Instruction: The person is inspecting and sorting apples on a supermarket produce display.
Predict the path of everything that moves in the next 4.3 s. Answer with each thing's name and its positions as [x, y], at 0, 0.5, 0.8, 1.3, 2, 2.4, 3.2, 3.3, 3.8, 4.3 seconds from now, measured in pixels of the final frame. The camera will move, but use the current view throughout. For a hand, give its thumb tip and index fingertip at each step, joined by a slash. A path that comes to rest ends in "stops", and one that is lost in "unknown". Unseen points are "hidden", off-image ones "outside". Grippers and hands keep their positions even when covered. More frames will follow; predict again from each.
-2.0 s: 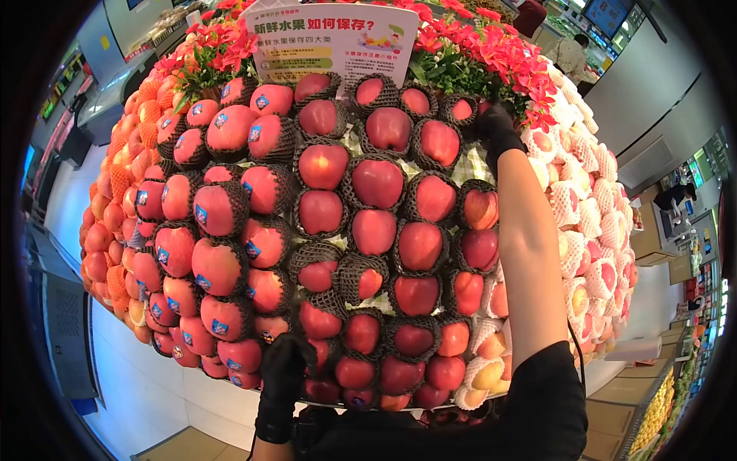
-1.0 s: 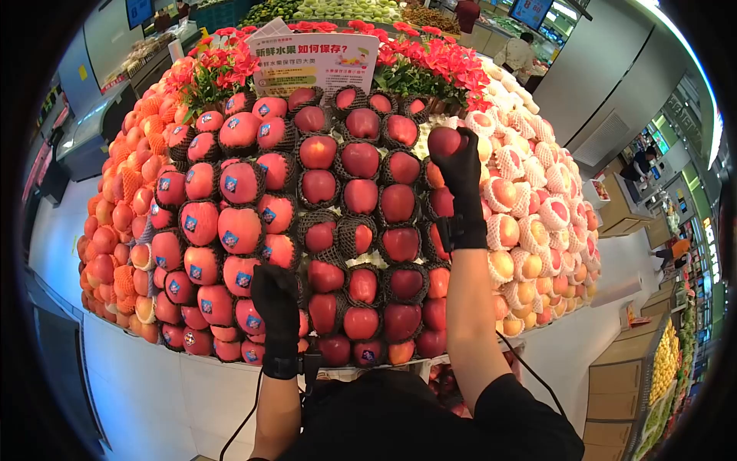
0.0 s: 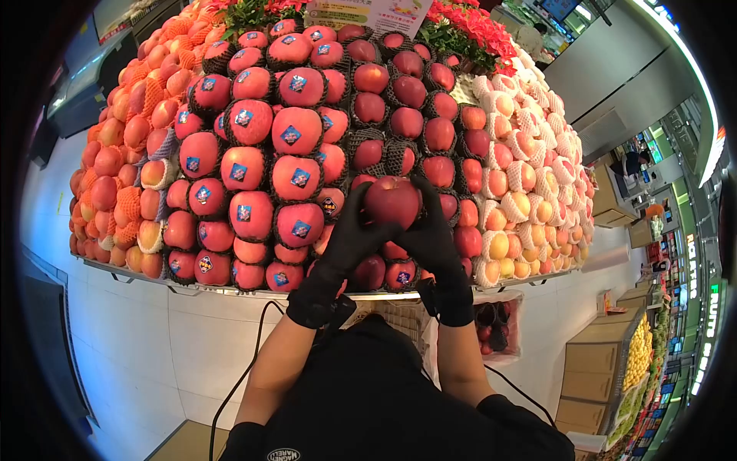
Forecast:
dark red apple: [391, 203] [378, 227] [377, 237] [373, 236] [349, 222] [359, 220] [331, 235] [339, 227] [393, 244] [507, 286]
left hand: [398, 228]/[376, 183] [360, 224]/[370, 209] [354, 220]/[376, 211] [345, 212]/[362, 208] [350, 220]/[350, 203] [345, 219]/[349, 191] [361, 252]/[340, 193] [346, 230]/[349, 206] [376, 249]/[379, 225] [461, 301]/[457, 245]
right hand: [386, 232]/[413, 175] [386, 263]/[407, 200] [368, 265]/[402, 197] [383, 249]/[407, 198] [378, 219]/[394, 197] [390, 222]/[389, 197] [394, 217]/[383, 204] [396, 220]/[388, 208] [408, 243]/[409, 217] [444, 297]/[470, 245]

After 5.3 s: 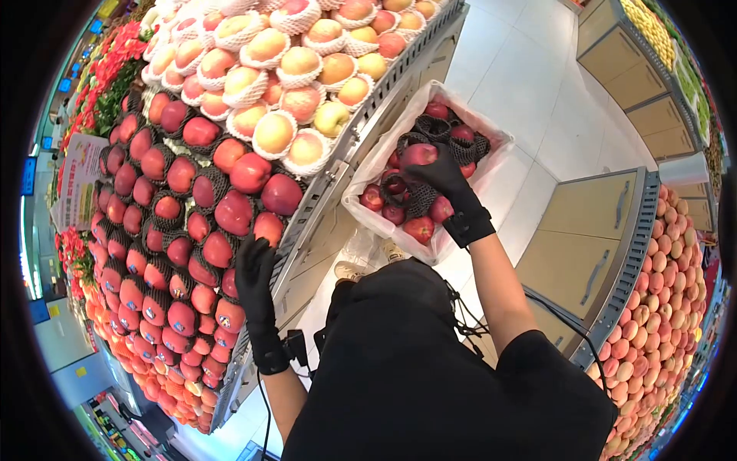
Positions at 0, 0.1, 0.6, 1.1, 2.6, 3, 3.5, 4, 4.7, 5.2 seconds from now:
dark red apple: [419, 158] [442, 157] [485, 139] [485, 143] [485, 151] stops
left hand: [270, 258]/[254, 237] [273, 257]/[259, 238] [287, 254]/[277, 237] [291, 261]/[284, 244] [215, 329]/[218, 329] [219, 337]/[222, 339] [181, 340]/[197, 346] [182, 331]/[195, 336] [169, 320]/[178, 323] [170, 322]/[174, 322]
right hand: [408, 171]/[430, 144] [429, 167]/[453, 146] [468, 141]/[499, 134] [472, 150]/[498, 135] [377, 144]/[385, 152] [312, 171]/[324, 181] [265, 198]/[280, 210] [240, 213]/[255, 222] [171, 185]/[186, 190] [159, 146]/[151, 140]

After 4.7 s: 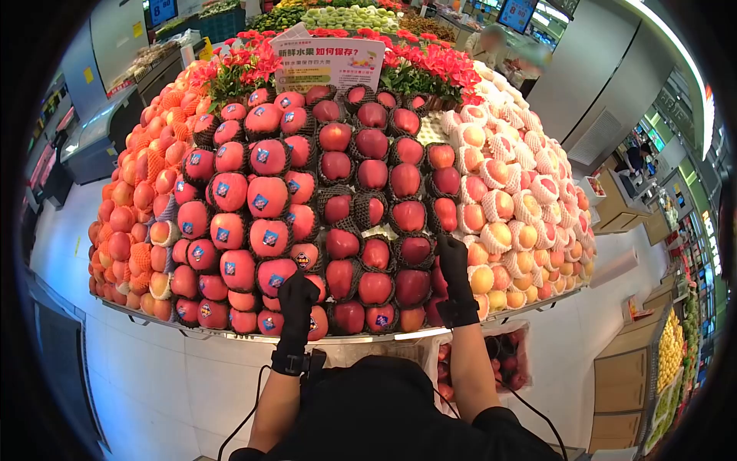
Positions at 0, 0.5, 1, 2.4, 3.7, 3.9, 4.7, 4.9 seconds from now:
red apple: [405, 121] [405, 121] [405, 121] [403, 117] [418, 197] [409, 219] [372, 246] [367, 242]
black foam net sleeve: [401, 134] [401, 134] [401, 134] [394, 122] [409, 197] [399, 217] [373, 219] [366, 216]
left hand: [300, 276]/[305, 290] [296, 278]/[303, 285] [303, 275]/[315, 278] [308, 273]/[320, 280] [311, 261]/[316, 257] [327, 252]/[328, 240] [357, 257]/[359, 247] [355, 251]/[353, 232]
right hand: [441, 235]/[437, 248] [445, 194]/[444, 181] [432, 161]/[433, 152] [389, 132]/[404, 105] [405, 215]/[427, 179] [398, 240]/[418, 198] [400, 247]/[398, 229] [391, 250]/[394, 226]

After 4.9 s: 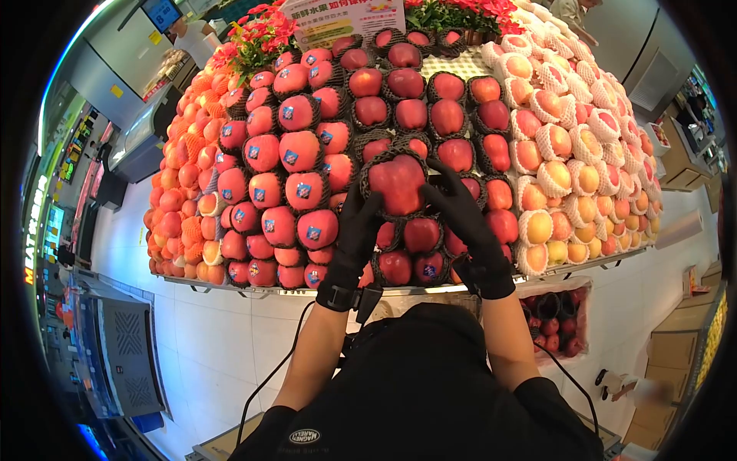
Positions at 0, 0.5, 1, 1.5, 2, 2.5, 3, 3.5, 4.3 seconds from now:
red apple: [396, 184] [408, 188] [408, 191] [412, 197] [396, 191] [409, 197] [410, 175] [413, 196] [399, 192]
black foam net sleeve: [395, 157] [398, 165] [401, 167] [408, 164] [409, 168] [431, 157] [450, 157] [443, 163] [436, 181]
left hand: [381, 194]/[379, 175] [379, 197]/[377, 178] [377, 202]/[369, 192] [389, 205]/[378, 178] [413, 210]/[391, 174] [427, 228]/[391, 172] [414, 206]/[392, 171] [433, 226]/[405, 170] [376, 184]/[398, 178]
right hand: [422, 191]/[428, 165] [399, 218]/[421, 161] [397, 217]/[427, 164] [401, 222]/[427, 165] [413, 211]/[430, 169] [440, 195]/[442, 168] [434, 176]/[434, 166] [440, 180]/[423, 174] [434, 184]/[419, 181]

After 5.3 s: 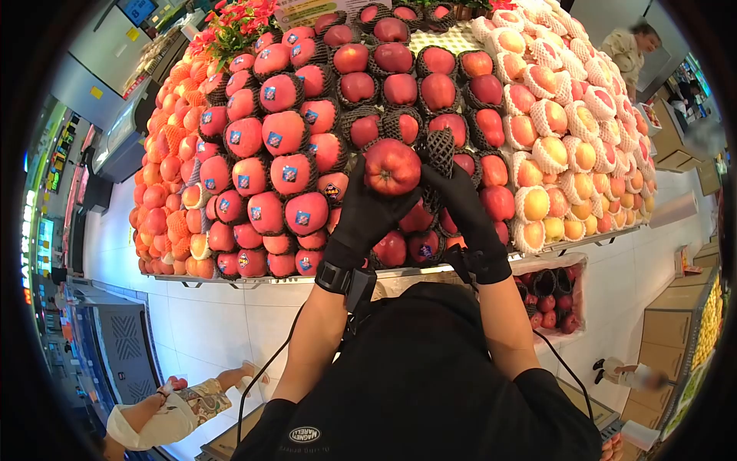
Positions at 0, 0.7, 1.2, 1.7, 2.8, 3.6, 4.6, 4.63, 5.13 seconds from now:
red apple: [391, 167] [395, 168] [389, 175] [372, 184] [320, 212] [311, 226] [427, 230] [427, 231] [430, 247]
black foam net sleeve: [438, 152] [433, 152] [425, 146] [395, 155] [309, 213] [288, 224] [502, 265] [508, 266] [530, 269]
left hand: [423, 197]/[388, 154] [407, 192]/[388, 152] [412, 214]/[374, 148] [392, 216]/[363, 157] [322, 243]/[305, 189] [298, 235]/[305, 206] [411, 230]/[428, 225] [425, 242]/[428, 226] [435, 263]/[427, 231]
right hand: [425, 166]/[418, 160] [429, 166]/[420, 162] [422, 166]/[414, 153] [406, 170]/[399, 162] [355, 209]/[352, 196] [337, 227]/[337, 210] [464, 244]/[460, 219] [470, 244]/[465, 220] [489, 259]/[487, 241]

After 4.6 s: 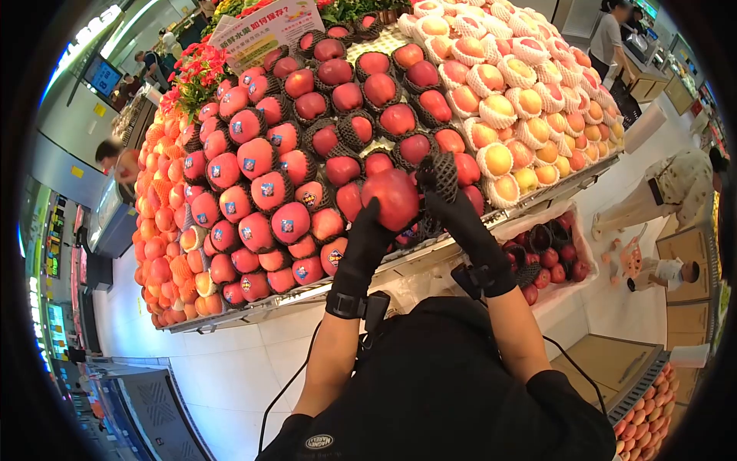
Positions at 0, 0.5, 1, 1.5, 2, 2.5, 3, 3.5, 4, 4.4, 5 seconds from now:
red apple: [389, 198] [396, 212] [397, 229] [419, 233] [421, 230] [485, 237] [538, 235] [510, 247] [509, 242] [500, 244] [502, 239]
black foam net sleeve: [439, 176] [479, 189] [532, 209] [535, 241] [534, 239] [589, 234] stops
left hand: [387, 205]/[391, 196] [403, 223]/[392, 201] [384, 227]/[395, 218] [434, 244]/[411, 224] [424, 232]/[422, 219] [497, 266]/[490, 217] [476, 249]/[472, 221] [453, 256]/[448, 237] [446, 263]/[442, 246] [444, 265]/[441, 248] [435, 259]/[432, 246]
right hand: [428, 195]/[420, 179] [458, 211]/[453, 197] [519, 216]/[514, 214] [524, 243]/[529, 237] [535, 229]/[534, 230] [488, 251]/[486, 214] [534, 238]/[544, 217] [504, 245]/[520, 236] [501, 242]/[519, 232] [504, 233]/[506, 236] [512, 231]/[517, 226]

